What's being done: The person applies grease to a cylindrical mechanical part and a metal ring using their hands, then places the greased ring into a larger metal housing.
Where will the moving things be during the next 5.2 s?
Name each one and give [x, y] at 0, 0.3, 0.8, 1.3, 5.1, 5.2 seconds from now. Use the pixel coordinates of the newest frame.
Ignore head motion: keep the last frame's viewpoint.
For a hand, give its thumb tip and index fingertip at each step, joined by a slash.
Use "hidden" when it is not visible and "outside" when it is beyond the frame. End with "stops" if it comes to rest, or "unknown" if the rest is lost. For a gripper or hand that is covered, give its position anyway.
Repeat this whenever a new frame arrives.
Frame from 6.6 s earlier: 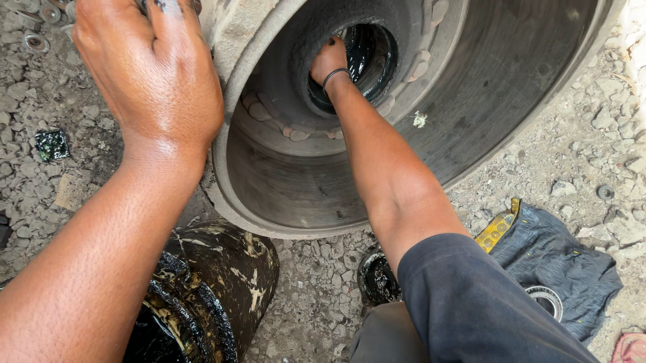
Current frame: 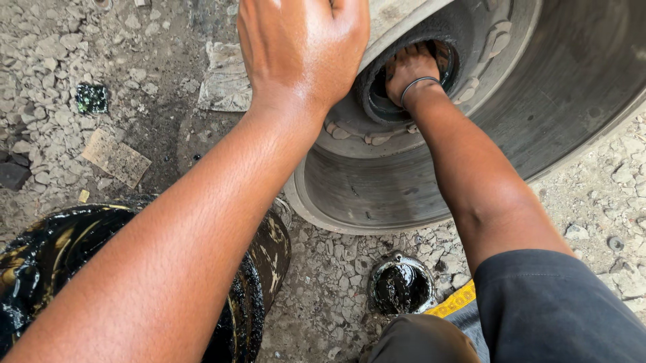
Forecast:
left hand: outside/[323, 9] outside/[321, 18] outside outside unknown
right hand: [386, 71]/[392, 55] [384, 75]/[388, 60] [369, 82]/[373, 76] [363, 76]/[368, 78] [433, 27]/[415, 23] [433, 36]/[421, 24]

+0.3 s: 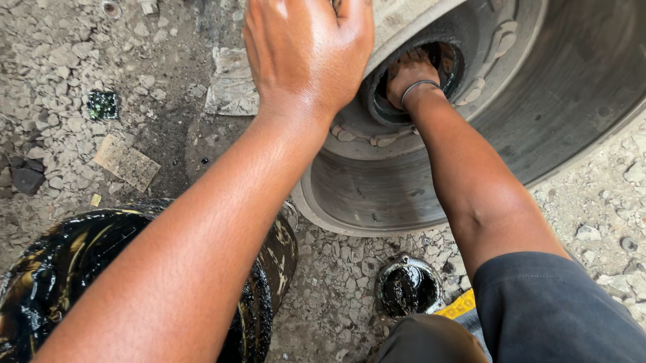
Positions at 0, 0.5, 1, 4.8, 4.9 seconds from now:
left hand: outside/[325, 24] outside outside unknown
right hand: [389, 76]/[392, 61] [374, 84]/[377, 78] [368, 78]/[373, 79] [438, 28]/[419, 24] [438, 37]/[425, 25]

